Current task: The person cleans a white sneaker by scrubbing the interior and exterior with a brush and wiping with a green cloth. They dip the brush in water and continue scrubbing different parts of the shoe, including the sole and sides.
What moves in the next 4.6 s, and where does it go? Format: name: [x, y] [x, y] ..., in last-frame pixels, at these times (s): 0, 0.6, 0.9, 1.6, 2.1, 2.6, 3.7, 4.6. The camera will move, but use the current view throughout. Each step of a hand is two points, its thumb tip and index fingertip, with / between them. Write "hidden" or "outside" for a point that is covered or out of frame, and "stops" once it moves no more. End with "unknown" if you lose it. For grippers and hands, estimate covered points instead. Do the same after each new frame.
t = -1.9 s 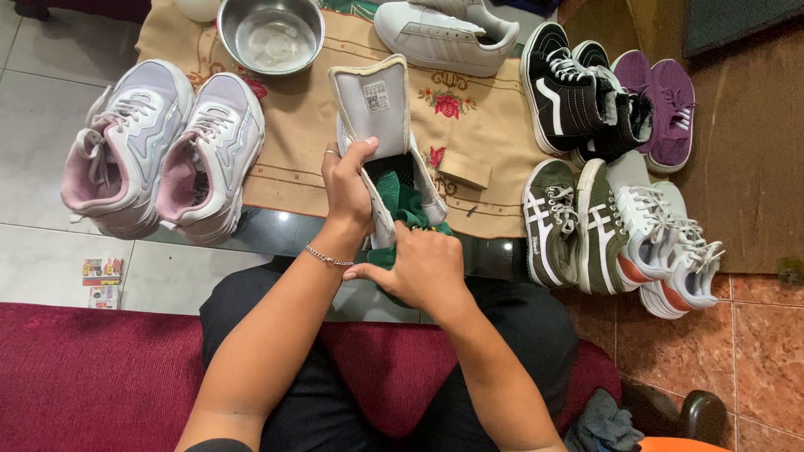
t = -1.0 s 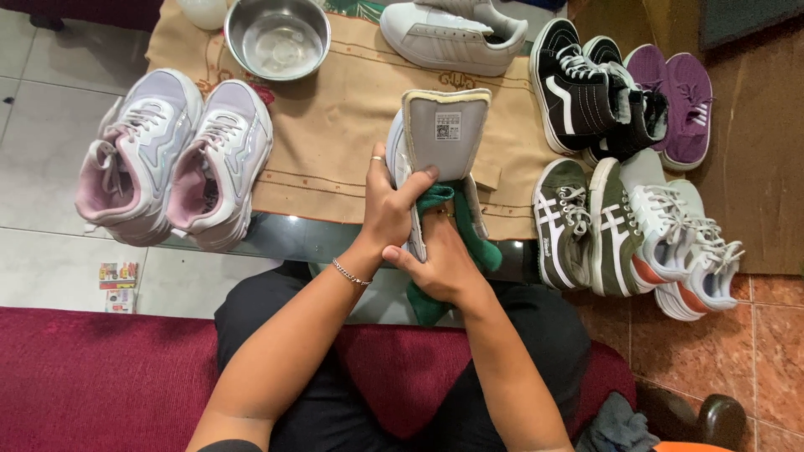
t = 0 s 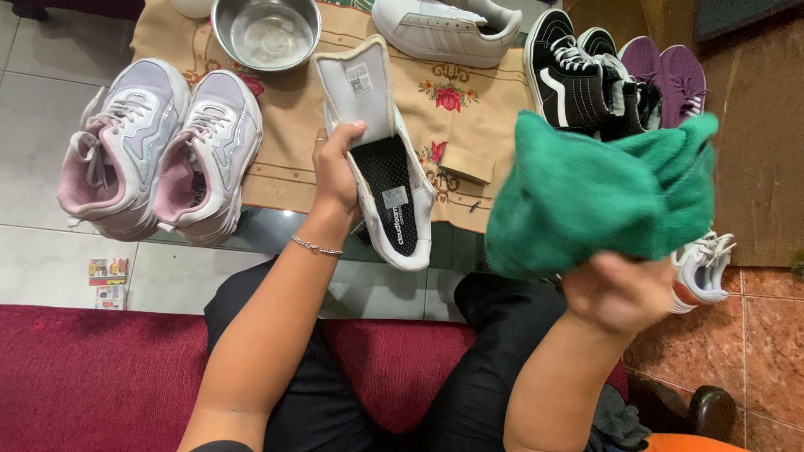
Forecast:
white laceless sneaker: [379, 169] [396, 158] [390, 153] [371, 152] [404, 145] [448, 159] stops
green cloth: [601, 195] [433, 182] [419, 185] [394, 178] [415, 186] [483, 211] [490, 173] [516, 175]
left hand: [359, 127]/[349, 128] [398, 152]/[381, 148] [392, 151]/[372, 144] [361, 136]/[342, 137] [390, 142]/[381, 132] [426, 161]/[431, 125] [431, 183]/[435, 149] [431, 142]/[473, 156]
right hand: [591, 254]/[653, 194] [391, 241]/[407, 182] [390, 233]/[417, 169] [344, 258]/[392, 188] [385, 216]/[415, 212] [486, 175]/[459, 183] [468, 214]/[476, 167] [516, 150]/[542, 110]

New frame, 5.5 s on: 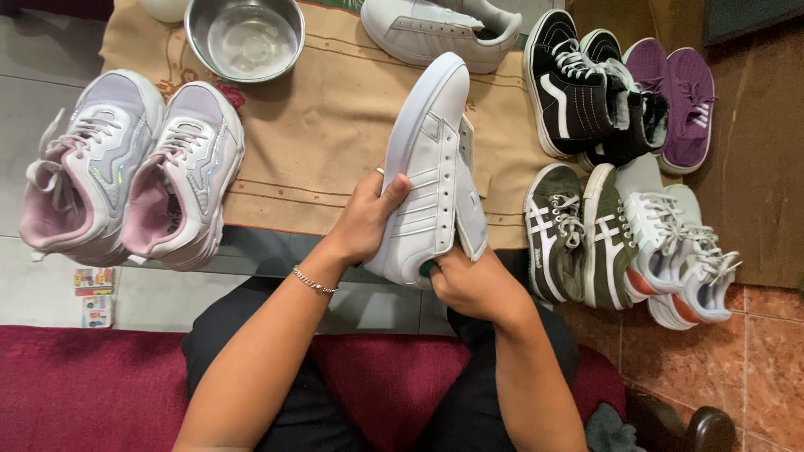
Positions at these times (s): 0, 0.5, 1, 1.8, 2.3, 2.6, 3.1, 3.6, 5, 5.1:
white laceless sneaker: [427, 173] [448, 188] [359, 140] [376, 124] [434, 157] [397, 137] [417, 153] [377, 129] [422, 148] [420, 150]
green cloth: [428, 267] [520, 215] [558, 188] [375, 259] [422, 309] [426, 257] [510, 246] [604, 174] [549, 150] [549, 150]
left hand: [405, 171]/[415, 166] [437, 179]/[435, 202] [311, 123]/[382, 104] [339, 134]/[390, 118] [409, 169]/[445, 166] [360, 141]/[408, 122] [384, 158]/[421, 154] [339, 129]/[390, 112] [391, 162]/[410, 139] [389, 161]/[413, 138]
right hand: [445, 243]/[436, 238] [551, 191]/[565, 149] [607, 172]/[632, 161] [363, 298]/[396, 201] [363, 263]/[422, 182] [374, 272]/[410, 219] [550, 202]/[589, 141] [645, 173]/[673, 144] [459, 213]/[475, 160] [457, 210]/[480, 158]

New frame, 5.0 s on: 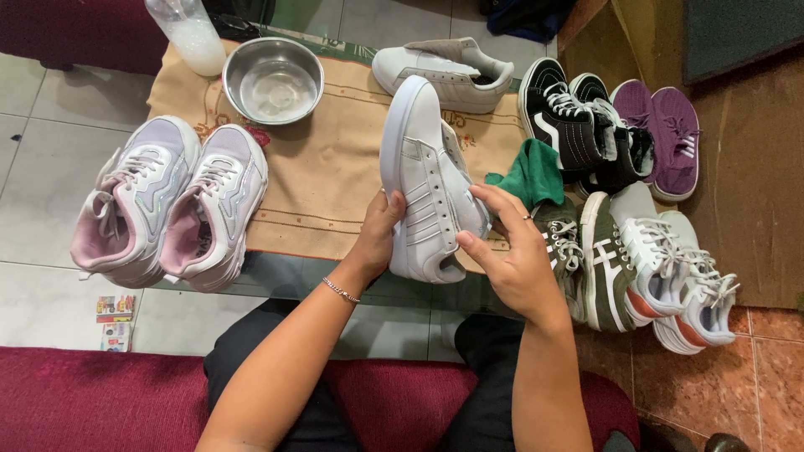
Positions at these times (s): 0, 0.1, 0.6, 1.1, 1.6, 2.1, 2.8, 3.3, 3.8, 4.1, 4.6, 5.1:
white laceless sneaker: [427, 182] [425, 184] [422, 183] [410, 182] [401, 172] [432, 179] [401, 173] [440, 203] [425, 201] [393, 173] [466, 165] [454, 183]
left hand: [399, 194]/[416, 175] [398, 193]/[419, 173] [394, 197]/[414, 171] [380, 191]/[414, 168] [377, 182]/[396, 153] [415, 198]/[416, 165] [378, 176]/[415, 158] [418, 195]/[457, 198] [382, 189]/[439, 189] [365, 174]/[400, 151] [392, 193]/[371, 141] [403, 176]/[357, 130]
right hand: [460, 238]/[473, 191] [458, 235]/[478, 189] [462, 229]/[475, 202] [469, 250]/[467, 215] [473, 265]/[480, 200] [494, 234]/[529, 168] [453, 271]/[457, 225] [457, 238]/[474, 190] [596, 216]/[603, 213] [551, 222]/[556, 198] [552, 205]/[555, 164] [550, 194]/[509, 203]

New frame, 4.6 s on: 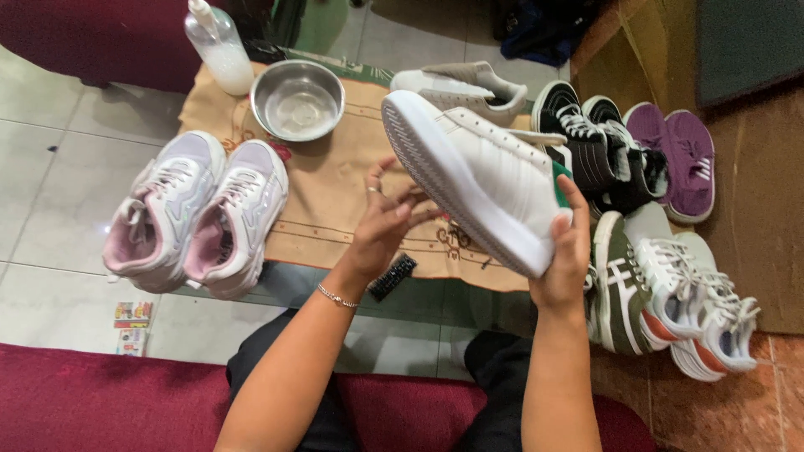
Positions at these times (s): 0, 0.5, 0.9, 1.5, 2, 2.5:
white laceless sneaker: [480, 180] [468, 197] [475, 186] [418, 188] [370, 173] [398, 179]
green cloth: [560, 183] [560, 183] [560, 183] [560, 183] [528, 196] [533, 238]
left hand: [408, 204]/[389, 155] [419, 188]/[376, 144] [421, 193]/[395, 148] [391, 189]/[410, 175] [354, 170]/[357, 162] [376, 166]/[380, 170]
right hand: [565, 219]/[568, 180] [563, 209]/[522, 217] [544, 238]/[542, 229] [464, 275]/[481, 252] [506, 219]/[528, 195] [545, 225]/[560, 224]

